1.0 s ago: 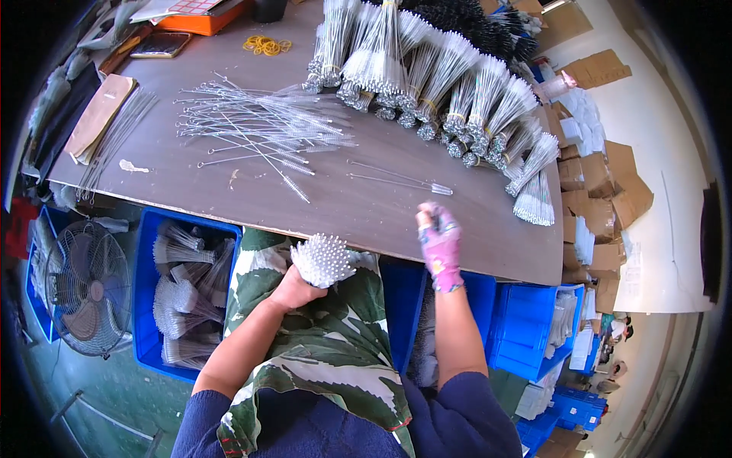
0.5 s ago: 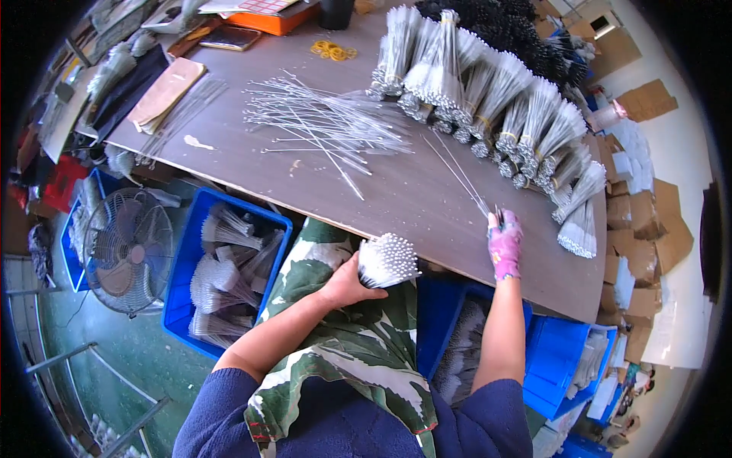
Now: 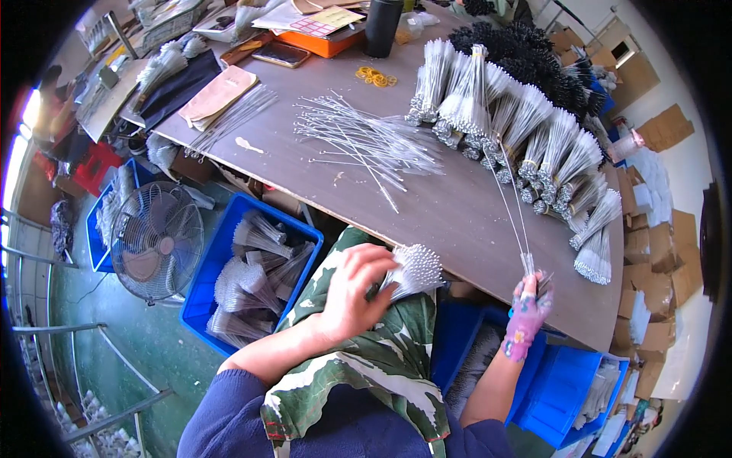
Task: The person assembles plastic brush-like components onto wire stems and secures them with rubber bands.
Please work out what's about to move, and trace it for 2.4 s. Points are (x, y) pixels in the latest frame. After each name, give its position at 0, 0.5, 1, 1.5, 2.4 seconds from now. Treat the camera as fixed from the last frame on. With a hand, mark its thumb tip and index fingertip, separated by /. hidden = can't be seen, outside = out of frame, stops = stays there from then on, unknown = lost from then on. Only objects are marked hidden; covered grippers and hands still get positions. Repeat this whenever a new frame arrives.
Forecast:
pair of thin wire brushes: (516, 218) (408, 293) (403, 298) (402, 304) (406, 307)
small blue-handled scissors: hidden (437, 296) hidden hidden (421, 356)
left hand: (393, 288)/(397, 266) (408, 297)/(409, 291) (390, 297)/(399, 291) (399, 299)/(396, 303) (402, 311)/(406, 311)
right hand: (526, 275)/(528, 275) (421, 292)/(425, 291) (416, 298)/(419, 299) (415, 308)/(414, 305) (419, 317)/(405, 334)

